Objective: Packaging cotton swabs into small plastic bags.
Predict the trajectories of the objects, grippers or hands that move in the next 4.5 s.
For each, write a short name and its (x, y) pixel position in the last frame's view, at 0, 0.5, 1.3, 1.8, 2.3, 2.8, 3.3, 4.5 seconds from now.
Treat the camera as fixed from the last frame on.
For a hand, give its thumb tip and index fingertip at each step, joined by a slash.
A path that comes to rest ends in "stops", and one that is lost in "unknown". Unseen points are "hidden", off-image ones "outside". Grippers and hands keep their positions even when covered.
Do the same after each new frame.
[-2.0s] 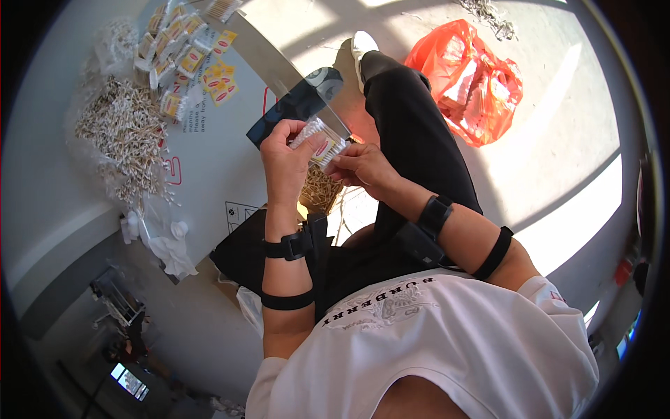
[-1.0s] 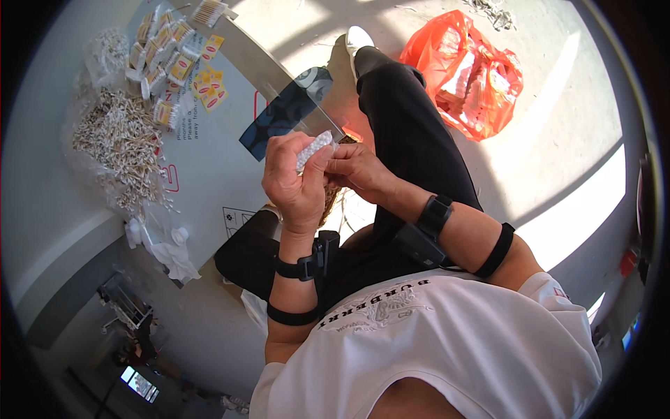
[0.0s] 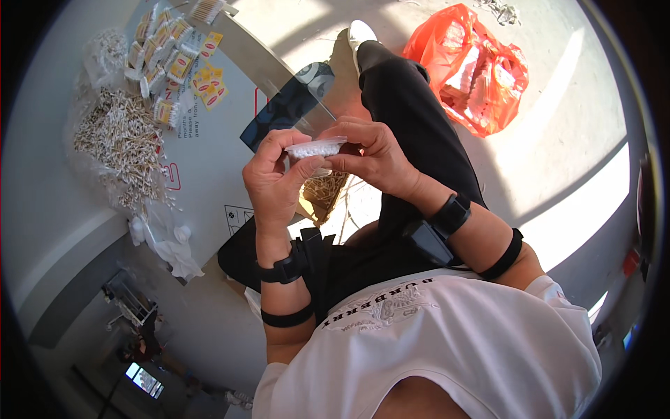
clear bag of cotton swabs with yellow label: (315, 150) (319, 152) (325, 138) (334, 147) (315, 135) (311, 150) (314, 152) (326, 125)
left hand: (321, 158)/(306, 143) (321, 160)/(312, 150) (268, 97)/(263, 78) (316, 85)/(283, 67) (300, 133)/(297, 133) (315, 153)/(298, 140) (310, 161)/(302, 147) (298, 139)/(307, 135)
right hand: (325, 167)/(318, 147) (327, 161)/(328, 149) (332, 149)/(334, 153) (332, 152)/(337, 156) (330, 151)/(328, 150) (327, 159)/(312, 132) (328, 162)/(322, 143) (343, 114)/(341, 115)

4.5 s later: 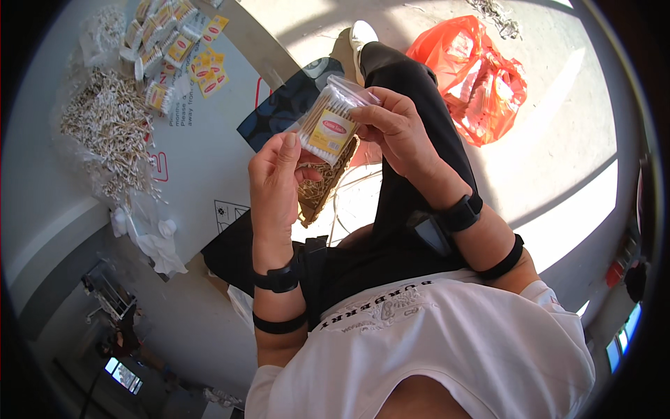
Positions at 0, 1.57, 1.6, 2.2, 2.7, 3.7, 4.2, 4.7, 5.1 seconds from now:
clear bag of cotton swabs with yellow label: (332, 124) (320, 147) (320, 147) (318, 158) (323, 162) (320, 172) (322, 170) (315, 164) (302, 132)
left hand: (302, 136)/(311, 132) (332, 153)/(307, 134) (332, 154)/(308, 134) (321, 165)/(309, 144) (324, 173)/(309, 154) (317, 182)/(308, 167) (325, 174)/(319, 160) (314, 173)/(308, 155) (305, 142)/(294, 122)
right hand: (351, 114)/(349, 114) (342, 151)/(325, 120) (342, 153)/(325, 122) (340, 169)/(333, 143) (340, 181)/(335, 151) (348, 177)/(342, 159) (346, 173)/(342, 159) (339, 173)/(335, 150) (322, 137)/(317, 119)

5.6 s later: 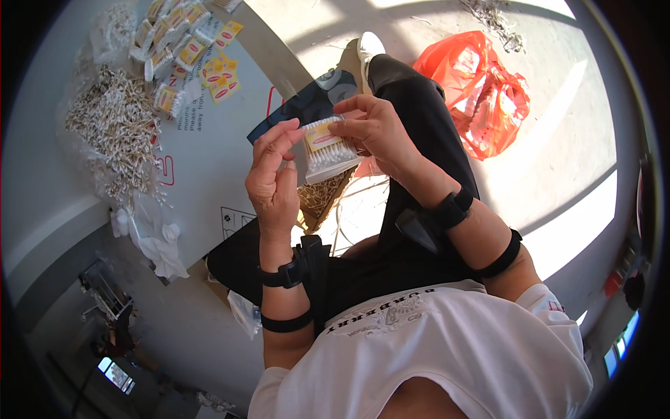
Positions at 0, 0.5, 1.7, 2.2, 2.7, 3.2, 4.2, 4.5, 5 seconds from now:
clear bag of cotton swabs with yellow label: (329, 147) (320, 141) (323, 142) (326, 133) (324, 135) (326, 139) (329, 149) (330, 151) (333, 144)
left hand: (306, 154)/(297, 130) (317, 149)/(305, 129) (320, 149)/(312, 155) (326, 147)/(326, 133) (323, 148)/(322, 137) (315, 143)/(313, 136) (329, 147)/(325, 146) (327, 150)/(325, 148) (324, 142)/(328, 136)
right hand: (329, 127)/(330, 110) (346, 135)/(322, 112) (342, 148)/(344, 137) (340, 146)/(332, 133) (345, 154)/(341, 141) (341, 139)/(339, 131) (338, 141)/(353, 136) (347, 145)/(353, 140) (343, 134)/(340, 130)

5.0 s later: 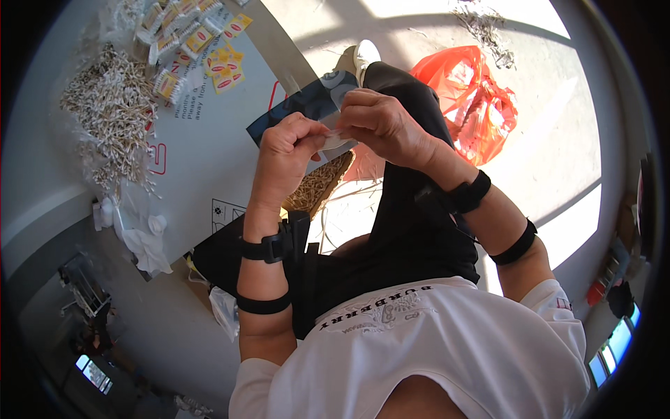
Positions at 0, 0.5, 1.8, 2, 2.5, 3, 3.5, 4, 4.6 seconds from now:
left hand: (324, 139)/(329, 133) (324, 135)/(328, 134) (330, 135)/(328, 136) (328, 135)/(326, 136) (321, 131)/(316, 123) (329, 147)/(324, 135) (356, 153)/(328, 110) (361, 154)/(328, 114) (361, 167)/(335, 125)
right hand: (343, 131)/(341, 127) (347, 145)/(342, 130) (343, 142)/(344, 133) (343, 142)/(345, 136) (347, 115)/(348, 119) (341, 109)/(339, 113) (345, 109)/(354, 113) (341, 108)/(354, 123) (337, 108)/(355, 123)

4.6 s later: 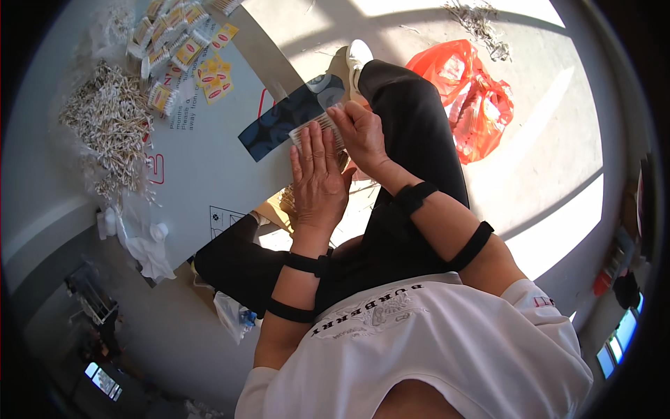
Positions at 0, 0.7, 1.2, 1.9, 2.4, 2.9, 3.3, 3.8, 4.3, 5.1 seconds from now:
clear bag of cotton swabs with yellow label: (318, 132) (302, 143) (298, 142) (327, 134) (323, 145) (314, 139) (301, 142) (300, 142) (310, 142) (308, 151)
left hand: (355, 167)/(327, 127) (359, 88)/(325, 57) (355, 93)/(324, 60) (330, 150)/(317, 114) (323, 157)/(317, 137) (309, 148)/(298, 132) (295, 145)/(290, 136) (291, 142)/(293, 135) (311, 147)/(302, 132) (310, 145)/(304, 137)
right hand: (329, 110)/(347, 124) (332, 117)/(334, 114) (332, 114)/(339, 122) (331, 104)/(333, 126) (327, 159)/(311, 125) (331, 136)/(325, 127) (317, 141)/(312, 133) (312, 141)/(309, 133) (320, 150)/(311, 133) (321, 148)/(314, 137)

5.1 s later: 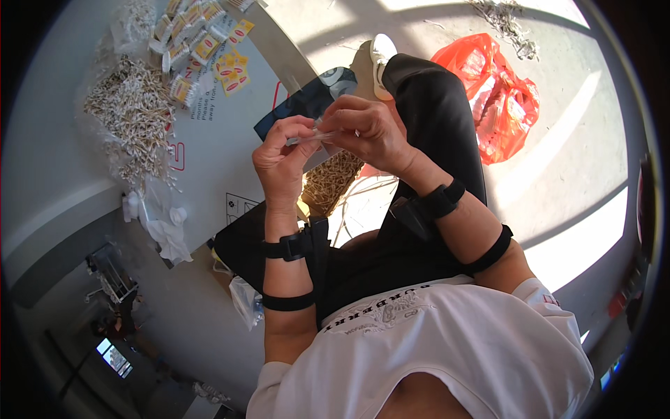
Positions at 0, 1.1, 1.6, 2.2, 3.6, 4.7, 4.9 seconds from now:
clear bag of cotton swabs with yellow label: (317, 145) hidden hidden (332, 144) (333, 138) (326, 122) hidden
left hand: (319, 138)/(313, 130) (334, 91)/(299, 74) (349, 103)/(314, 76) (316, 160)/(297, 154) (365, 130)/(332, 138) (276, 119)/(270, 122) (327, 77)/(302, 56)
right hand: (330, 141)/(322, 131) (350, 122)/(355, 124) (351, 134)/(359, 141) (339, 120)/(350, 123) (336, 97)/(325, 122) (345, 90)/(355, 107) (343, 98)/(357, 114)

